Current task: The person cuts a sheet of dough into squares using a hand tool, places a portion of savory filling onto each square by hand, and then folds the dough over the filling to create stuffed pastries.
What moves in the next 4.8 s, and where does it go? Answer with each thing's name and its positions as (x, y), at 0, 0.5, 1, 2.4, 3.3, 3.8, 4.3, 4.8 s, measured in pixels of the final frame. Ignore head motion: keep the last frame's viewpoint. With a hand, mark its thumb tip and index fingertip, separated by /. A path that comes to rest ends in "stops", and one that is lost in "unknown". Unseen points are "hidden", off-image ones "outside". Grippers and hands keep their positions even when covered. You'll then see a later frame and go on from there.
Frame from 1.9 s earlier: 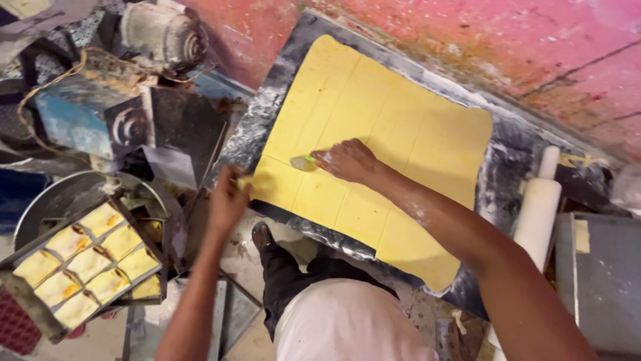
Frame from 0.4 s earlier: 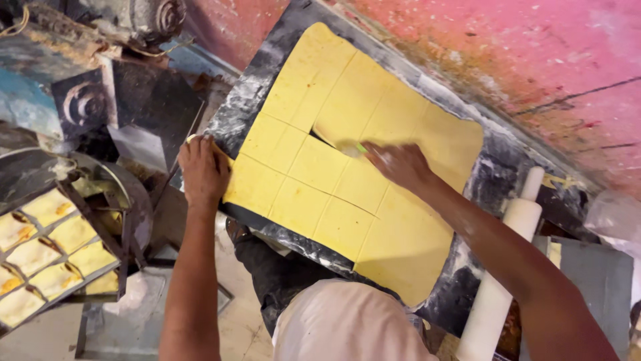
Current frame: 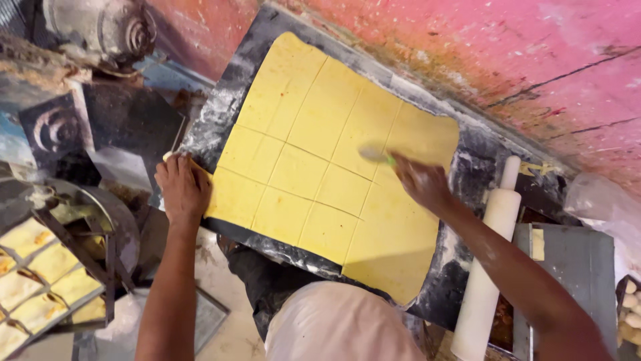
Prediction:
green-handled dough cutter wheel: (381, 155) (258, 66) (402, 136) (389, 81) (477, 160) stops
bunch of dough trimmings: hidden hidden hidden (305, 43) (305, 43) (301, 58) (339, 107) (367, 191)
strip of dough trimming: hidden hidden hidden (349, 66) (349, 66) (362, 74) (447, 150) (444, 143)
left hand: (199, 169)/(189, 151) (196, 176)/(185, 158) (198, 167)/(187, 149) (195, 171)/(185, 153) (292, 52)/(281, 51) (309, 50)/(304, 37) (382, 108)/(382, 106) (433, 189)/(433, 189)
right hand: (396, 168)/(392, 150) (269, 72)/(266, 58) (414, 145)/(412, 129) (400, 84)/(396, 71) (400, 114)/(403, 107) (371, 82)/(372, 71) (450, 155)/(455, 151) (459, 158)/(466, 157)

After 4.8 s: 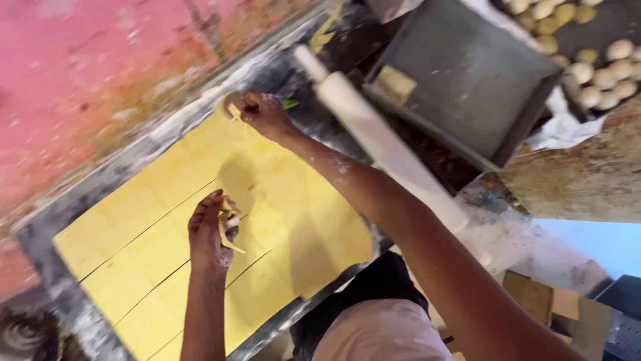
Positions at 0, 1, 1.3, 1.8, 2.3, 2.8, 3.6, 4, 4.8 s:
gray metal tray with one folded pastry: (463, 80) (452, 70) (480, 3) outside stops
bunch of dough trimmings: (228, 227) (298, 37) stops
strip of dough trimming: (236, 112) (345, 4) stops
portion of savory filling: hidden hidden hidden hidden hidden (440, 106) (333, 128) (137, 318) (153, 297)
left hand: (218, 199)/(219, 198) (347, 186)/(343, 166) (317, 240)/(307, 223) (329, 265)/(313, 253) (343, 277)/(327, 263) (312, 294)/(290, 285) (248, 313)/(218, 306) outside outside
right hand: (246, 117)/(249, 107) (509, 121)/(506, 109) (540, 63)/(534, 66) (463, 91)/(488, 58) (411, 71)/(416, 57) (436, 115)/(427, 105) (349, 134)/(332, 129) (152, 313)/(126, 321) (113, 346)/(97, 329)

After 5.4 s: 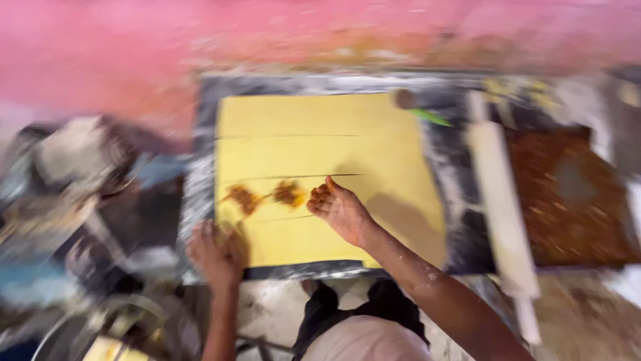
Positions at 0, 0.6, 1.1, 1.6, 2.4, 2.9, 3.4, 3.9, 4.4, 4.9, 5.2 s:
portion of savory filling: hidden hidden (548, 219) (625, 197) (328, 150) (339, 148) stops
portion of savory filling: hidden hidden hidden hidden hidden (279, 150) (301, 153) stops
portion of savory filling: hidden hidden hidden hidden hidden hidden hidden hidden (531, 225) (583, 187) (373, 192)
left hand: (226, 234)/(206, 222) (328, 212)/(318, 195) (349, 215)/(337, 199) (282, 228)/(264, 218) (186, 244)/(166, 232) (199, 225)/(180, 208) (305, 209)/(296, 188) (388, 216)/(384, 194) (405, 222)/(397, 202) (336, 242)/(323, 227) (349, 254)/(340, 234)
right hand: (329, 178)/(320, 189) (538, 198)/(549, 193) (531, 222)/(529, 225) outside (344, 170)/(337, 157) (277, 179)/(276, 154) (426, 153)/(406, 161) (517, 224)/(526, 209) (518, 229)/(516, 221) (588, 193)/(572, 176) (375, 199)/(362, 186)

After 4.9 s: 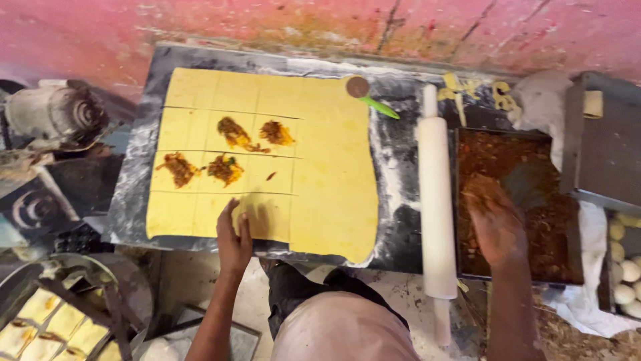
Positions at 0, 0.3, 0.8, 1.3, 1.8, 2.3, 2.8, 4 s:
portion of savory filling: (483, 193) (286, 173) (273, 171) (260, 170) stops
portion of savory filling: hidden hidden hidden hidden (509, 223) (577, 222) (263, 203) (242, 207)
left hand: (244, 216)/(234, 200) (265, 232)/(259, 211) (265, 225)/(262, 205) (266, 219)/(266, 206) (268, 226)/(262, 207) (236, 223)/(227, 205) (194, 225)/(187, 205) (152, 224)/(149, 206)
right hand: (492, 200)/(485, 183) (290, 181)/(280, 167) (291, 190)/(287, 182) (481, 205)/(483, 193) (497, 230)/(501, 221) (592, 222)/(590, 212) (265, 214)/(261, 195) (205, 248)/(215, 223)

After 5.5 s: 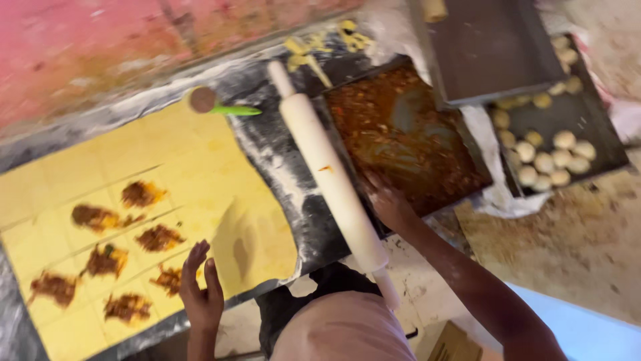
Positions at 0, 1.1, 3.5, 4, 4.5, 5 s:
portion of savory filling: hidden (47, 231) hidden (62, 224) stops
portion of savory filling: hidden hidden hidden (395, 146) (413, 151) (417, 130)
left hand: (208, 258)/(203, 244) outside (120, 261)/(107, 252) (118, 276)/(92, 264) (75, 317)/(53, 309) (32, 308)/(12, 297)
right hand: (373, 198)/(367, 183) (56, 240)/(41, 234) (435, 188)/(438, 170) (408, 148)/(402, 138) (390, 159)/(398, 139) (404, 131)/(398, 123)

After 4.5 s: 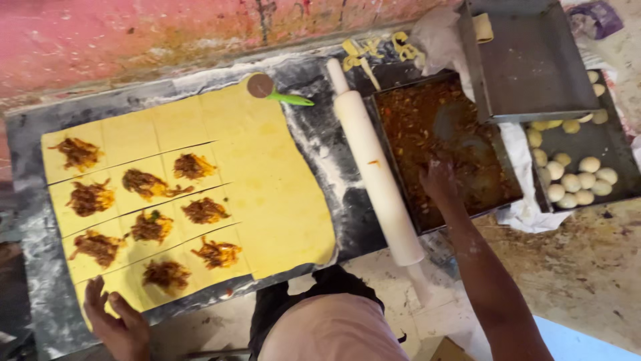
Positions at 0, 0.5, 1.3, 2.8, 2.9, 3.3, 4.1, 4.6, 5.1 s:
portion of savory filling: (437, 165) (452, 144) (152, 140) (133, 142) stops
portion of savory filling: hidden hidden hidden (440, 92) (440, 88) (146, 230) (14, 351) outside outside
portion of savory filling: hidden hidden hidden hidden hidden hidden hidden (142, 228) (181, 190)
left hand: (113, 293)/(92, 284) (65, 281)/(46, 269) (48, 286)/(27, 276) (99, 301)/(111, 278) (84, 319)/(84, 300) outside/(54, 335) outside/(57, 325) (51, 350)/(60, 322) (85, 338)/(88, 322)
right hand: (417, 169)/(427, 152) (444, 143)/(439, 135) (132, 160)/(130, 138) (432, 106)/(439, 101) (446, 91)/(448, 89) (241, 177)/(221, 179) (129, 302)/(115, 300) (137, 222)/(133, 220) (179, 172)/(168, 182)

